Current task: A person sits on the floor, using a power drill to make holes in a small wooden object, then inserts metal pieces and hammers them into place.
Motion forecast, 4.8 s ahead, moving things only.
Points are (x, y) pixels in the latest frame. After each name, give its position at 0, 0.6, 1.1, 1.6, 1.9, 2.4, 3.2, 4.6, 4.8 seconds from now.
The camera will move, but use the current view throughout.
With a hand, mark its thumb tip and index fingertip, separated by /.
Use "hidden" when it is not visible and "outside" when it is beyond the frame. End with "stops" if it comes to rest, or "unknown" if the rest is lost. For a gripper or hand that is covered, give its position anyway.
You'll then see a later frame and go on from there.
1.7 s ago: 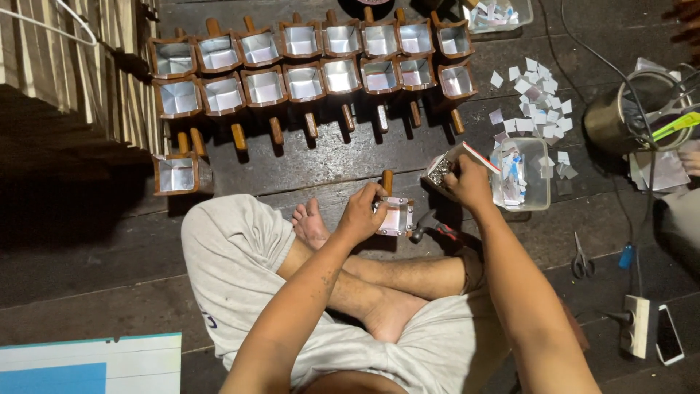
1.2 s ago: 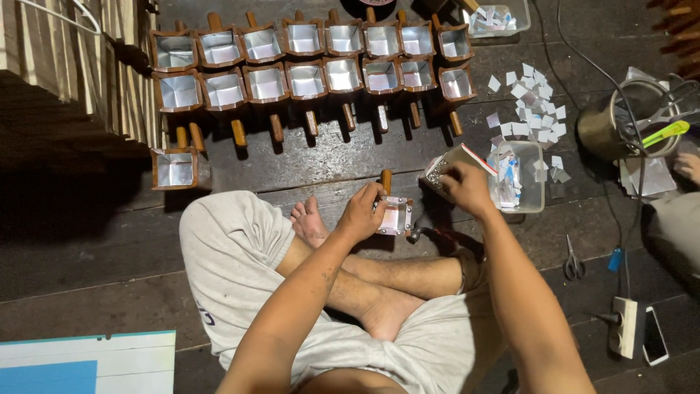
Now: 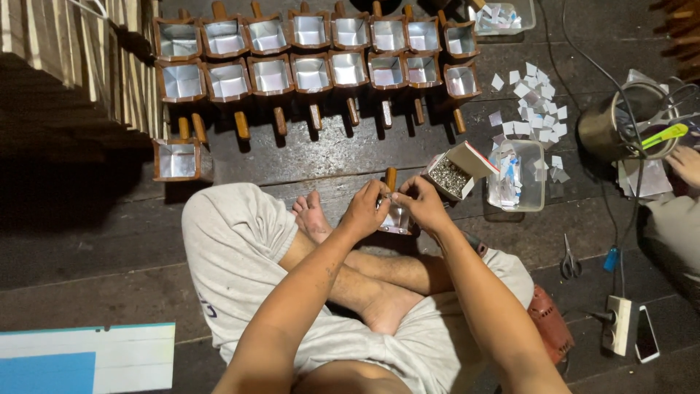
wooden holder with metal lining: (396, 216) (398, 217) (393, 217) (397, 219) (394, 215) (391, 218) (395, 212) outside outside
claw hammer with red and black handle: (472, 243) (477, 232) (406, 232) (419, 227) (413, 216) (412, 221) (420, 228) (429, 234) (429, 234)
left hand: (387, 202)/(384, 197) (386, 203)/(384, 198) (384, 205)/(384, 198) (387, 203)/(385, 197) (386, 204)/(383, 199) (387, 204)/(382, 199) (392, 192)/(380, 187) (416, 199)/(414, 186) (297, 129)/(292, 113)
right hand: (394, 196)/(403, 191) (466, 246)/(476, 235) (405, 245)/(415, 219) (407, 245)/(419, 220) (406, 242)/(414, 220) (410, 243)/(420, 218) (408, 233)/(411, 215) outside outside

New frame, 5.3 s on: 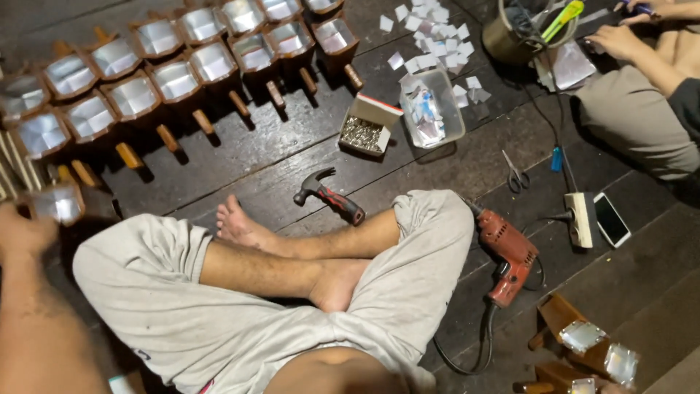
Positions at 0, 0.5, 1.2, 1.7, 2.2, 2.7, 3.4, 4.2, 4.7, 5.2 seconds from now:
wooden holder with metal lining: (59, 205) (22, 183) (276, 192) (272, 185) (295, 190) stops
small sheet metal piece: hidden hidden hidden (452, 122) (322, 168) (299, 173) stops
left hand: (46, 213)/(30, 204) outside (271, 180)/(286, 165) (266, 177)/(274, 165) (295, 188)/(288, 161) (292, 180)/(294, 162) (291, 181)/(295, 160) (295, 181)/(295, 162) stops

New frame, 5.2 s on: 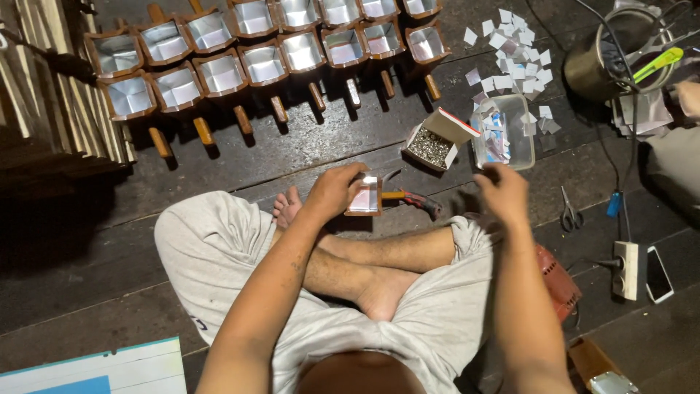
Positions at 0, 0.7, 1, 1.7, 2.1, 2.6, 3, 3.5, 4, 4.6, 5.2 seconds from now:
wooden holder with metal lining: (364, 196) (362, 197) (365, 196) (363, 198) (366, 200) (365, 196) (366, 198) (363, 199) (359, 211) stops
claw hammer with red and black handle: (413, 199) (413, 199) (414, 198) (416, 181) (423, 179) (423, 179) (423, 179) (415, 180) (434, 185) (418, 195) (425, 187)
small sheet metal piece: (370, 180) (368, 180) (371, 179) (369, 182) (369, 183) (370, 179) (368, 181) (367, 182) (362, 194) stops
left hand: (359, 184)/(367, 170) (358, 183)/(363, 174) (360, 182)/(365, 172) (357, 185)/(363, 177) (353, 182)/(362, 180) (359, 182)/(367, 178) (357, 183)/(363, 176) (356, 185)/(361, 178) (350, 198)/(355, 194) (351, 197)/(352, 197) (349, 199)/(349, 203)
right hand: (476, 175)/(481, 165) (425, 187)/(422, 178) (426, 211)/(426, 215) (433, 198)/(425, 191) (530, 211)/(534, 189) (530, 210)/(531, 192) (479, 182)/(480, 165) (417, 200)/(415, 176) (444, 194)/(452, 178) (423, 204)/(422, 190) (372, 209)/(379, 188)

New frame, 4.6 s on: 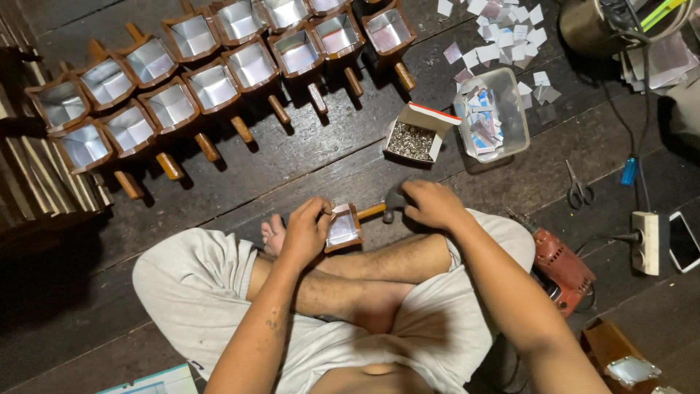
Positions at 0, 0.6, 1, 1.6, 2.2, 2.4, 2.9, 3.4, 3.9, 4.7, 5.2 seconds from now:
wooden holder with metal lining: (342, 227) (342, 227) (344, 218) (349, 206) stops
red power drill: (563, 269) (563, 269) (563, 269) (563, 269) (581, 273) (630, 281) (500, 210) (417, 207) (405, 206) (377, 208) (371, 210)
small sheet metal piece: (340, 209) (342, 209) (342, 200) (349, 188) stops
left hand: (330, 214)/(329, 215) (327, 217)/(326, 223) (328, 208)/(326, 214) (337, 195)/(337, 184) (344, 194)/(342, 180) (344, 193)/(342, 184) stops
right hand: (409, 208)/(407, 192) (350, 226)/(357, 201) (350, 230)/(357, 195) (572, 258)/(610, 263) (587, 298)/(590, 274) (636, 317)/(667, 277) (531, 255)/(569, 193) (451, 234)/(463, 173) (440, 234)/(451, 170) (411, 239)/(403, 168) (408, 239)/(400, 167)

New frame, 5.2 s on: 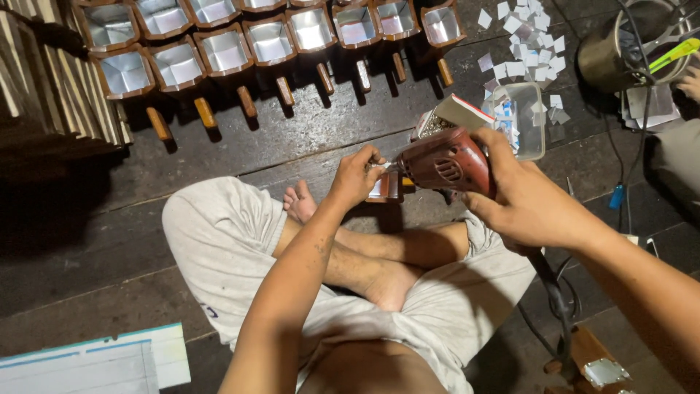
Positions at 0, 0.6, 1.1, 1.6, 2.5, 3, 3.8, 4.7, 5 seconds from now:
red power drill: (448, 163) (458, 160) (445, 159) (445, 159) (442, 161) (441, 161) (442, 159) (431, 160) (442, 164)
left hand: (382, 168)/(377, 161) (377, 166)/(375, 155) (372, 169)/(373, 155) (372, 169)/(373, 156) (371, 170)/(374, 158) (369, 171)/(374, 157) (369, 171)/(373, 158) (367, 170)/(373, 158) (372, 168)/(372, 160)
right hand: (472, 198)/(473, 131) (481, 197)/(488, 136) (468, 194)/(475, 135) (468, 193)/(474, 136) (463, 195)/(471, 138) (461, 195)/(470, 138) (463, 193)/(470, 138) (452, 194)/(459, 136) (465, 199)/(475, 138)

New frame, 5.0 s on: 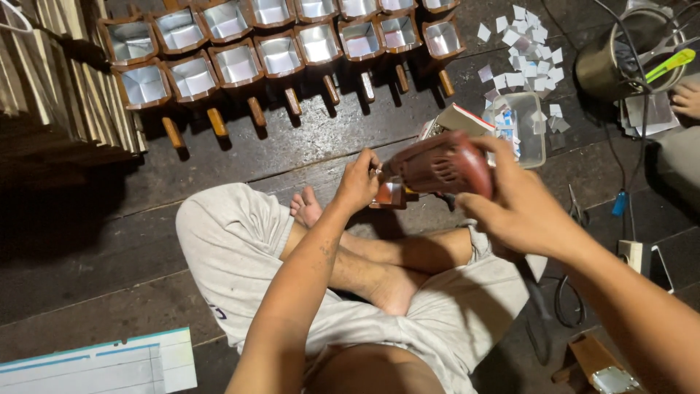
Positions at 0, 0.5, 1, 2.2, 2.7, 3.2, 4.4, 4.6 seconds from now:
claw hammer with red and black handle: (444, 198) (444, 198) (444, 198) (444, 198) (444, 198) (444, 198) (444, 198) (435, 182)
red power drill: (443, 166) (640, 261) (553, 291) (571, 293) stops
right hand: (466, 200)/(475, 143) (642, 297)/(633, 271) (548, 314)/(536, 302) (448, 137)/(455, 134) (413, 161)/(418, 155) (403, 166)/(400, 162) (407, 163)/(409, 157) (436, 183)/(439, 169)

